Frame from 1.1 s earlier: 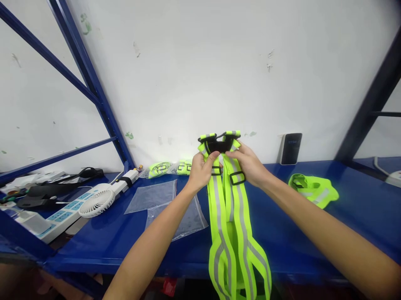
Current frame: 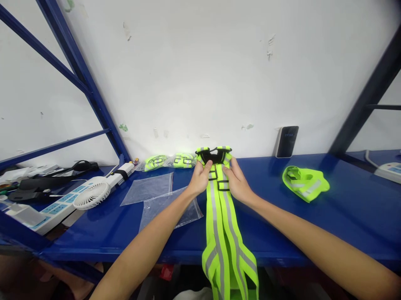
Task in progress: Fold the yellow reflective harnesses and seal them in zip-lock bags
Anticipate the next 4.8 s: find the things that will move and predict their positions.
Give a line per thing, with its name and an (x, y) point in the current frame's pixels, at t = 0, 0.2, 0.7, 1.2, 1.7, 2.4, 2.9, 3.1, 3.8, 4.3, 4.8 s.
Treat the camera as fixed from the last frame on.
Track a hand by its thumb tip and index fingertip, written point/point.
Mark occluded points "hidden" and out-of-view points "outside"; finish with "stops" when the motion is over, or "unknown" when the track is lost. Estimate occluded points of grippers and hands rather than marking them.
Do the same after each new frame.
yellow reflective harness with black buckle: (224, 218) (224, 218) (221, 221) (227, 223) (233, 218) (224, 216) (226, 215) (230, 215) (229, 213) (226, 212) (225, 212)
left hand: (213, 160)/(213, 161) (216, 162)/(214, 165) (219, 166)/(216, 163) (216, 171)/(213, 161) (219, 165)/(214, 158) (215, 162)/(209, 154) (216, 162)/(210, 157) (218, 163)/(212, 159) (213, 159)/(208, 156) (210, 159)/(203, 151) (213, 164)/(211, 157)
right hand: (223, 166)/(221, 155) (223, 167)/(221, 156) (222, 169)/(220, 156) (223, 164)/(222, 160) (225, 163)/(224, 150) (221, 166)/(218, 159) (223, 165)/(220, 158) (222, 167)/(219, 159) (220, 168)/(214, 167) (218, 171)/(212, 169) (225, 159)/(215, 164)

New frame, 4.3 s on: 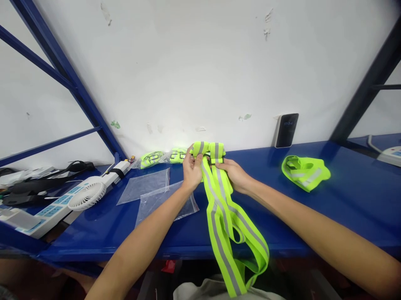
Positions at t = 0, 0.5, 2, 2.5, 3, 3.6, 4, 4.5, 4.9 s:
yellow reflective harness with black buckle: (223, 207) (222, 207) (220, 198) (216, 191) (217, 186) (215, 176) stops
left hand: (205, 153)/(198, 145) (208, 158)/(206, 150) (212, 158)/(205, 147) (211, 158)/(206, 149) (210, 160)/(205, 150) (211, 157)/(203, 145) (210, 155)/(202, 145) (211, 157)/(207, 143) (204, 162)/(208, 167)
right hand: (213, 165)/(208, 163) (220, 152)/(210, 158) (217, 155)/(217, 151) (220, 159)/(220, 150) (219, 151)/(217, 150) (219, 164)/(222, 141) (218, 164)/(219, 146) (219, 163)/(220, 145) (221, 160)/(223, 144)

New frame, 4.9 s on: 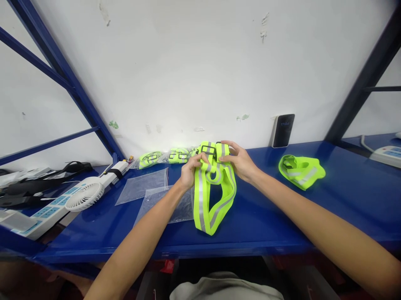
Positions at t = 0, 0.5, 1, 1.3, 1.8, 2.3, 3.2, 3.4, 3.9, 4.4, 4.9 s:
yellow reflective harness with black buckle: (214, 175) (213, 175) (215, 181) (216, 185) (217, 203) (224, 210) (231, 215) (229, 215) (228, 214) (230, 207) (232, 202)
left hand: (202, 162)/(206, 166) (202, 153)/(202, 139) (212, 164)/(204, 143) (210, 165)/(210, 154) (210, 159)/(206, 160) unknown
right hand: (219, 160)/(221, 143) (221, 157)/(222, 144) (222, 157)/(217, 153) (220, 156)/(216, 158) (215, 161)/(210, 155) (218, 160)/(214, 155) (221, 151)/(217, 155) (217, 159)/(214, 154) (212, 164)/(213, 167) (226, 145)/(225, 151) (226, 143)/(225, 150)

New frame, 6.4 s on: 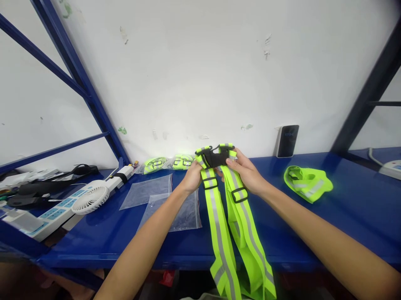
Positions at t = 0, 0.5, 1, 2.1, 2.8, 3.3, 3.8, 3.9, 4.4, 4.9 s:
yellow reflective harness with black buckle: (234, 217) (230, 216) (227, 217) (228, 222) (231, 222) (234, 218) (234, 222) (234, 222) (234, 221) (230, 218)
left hand: (210, 159)/(219, 160) (212, 158)/(215, 165) (209, 164)/(219, 164) (210, 165)/(211, 158) (206, 164)/(207, 154) (214, 162)/(217, 163) (217, 166)/(221, 169) (217, 167)/(222, 171) (218, 166)/(222, 168) (215, 170)/(212, 168)
right hand: (226, 160)/(221, 151) (227, 160)/(223, 150) (227, 158)/(226, 151) (225, 159)/(222, 156) (224, 162)/(222, 153) (226, 162)/(230, 142) (226, 170)/(224, 165) (225, 170)/(222, 166) (227, 170)/(225, 166) (235, 160)/(238, 158)

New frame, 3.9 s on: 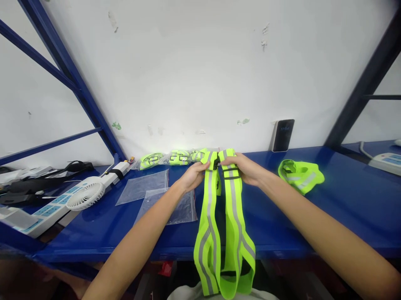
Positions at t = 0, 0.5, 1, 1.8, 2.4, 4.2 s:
yellow reflective harness with black buckle: (229, 215) (228, 214) (225, 211) (229, 208) stops
left hand: (212, 162)/(218, 165) (214, 161)/(218, 163) (211, 164)/(208, 163) (219, 170)/(222, 172) (212, 168)/(212, 174) unknown
right hand: (221, 165)/(218, 160) (222, 164)/(221, 161) (230, 154)/(234, 152) unknown

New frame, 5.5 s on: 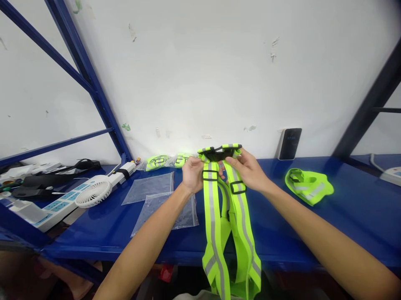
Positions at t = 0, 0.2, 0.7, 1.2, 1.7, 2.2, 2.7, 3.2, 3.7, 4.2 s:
yellow reflective harness with black buckle: (233, 217) (233, 216) (237, 215) (225, 216) (218, 213) (222, 213) (220, 214) (230, 209) (229, 207) (228, 200)
left hand: (200, 151)/(219, 158) (205, 149)/(218, 160) (215, 165)/(208, 146) (214, 159)/(216, 157) (216, 162)/(210, 157) (215, 160)/(210, 148) (214, 162)/(213, 156) (220, 168)/(213, 155) (219, 167)/(216, 159) (214, 171)/(215, 163)
right hand: (226, 159)/(223, 153) (224, 162)/(220, 154) (227, 159)/(225, 150) (226, 161)/(225, 156) (222, 166)/(220, 156) (226, 169)/(221, 157) (229, 160)/(220, 159) (231, 171)/(227, 155) (230, 170)/(226, 157) (229, 161)/(223, 162)

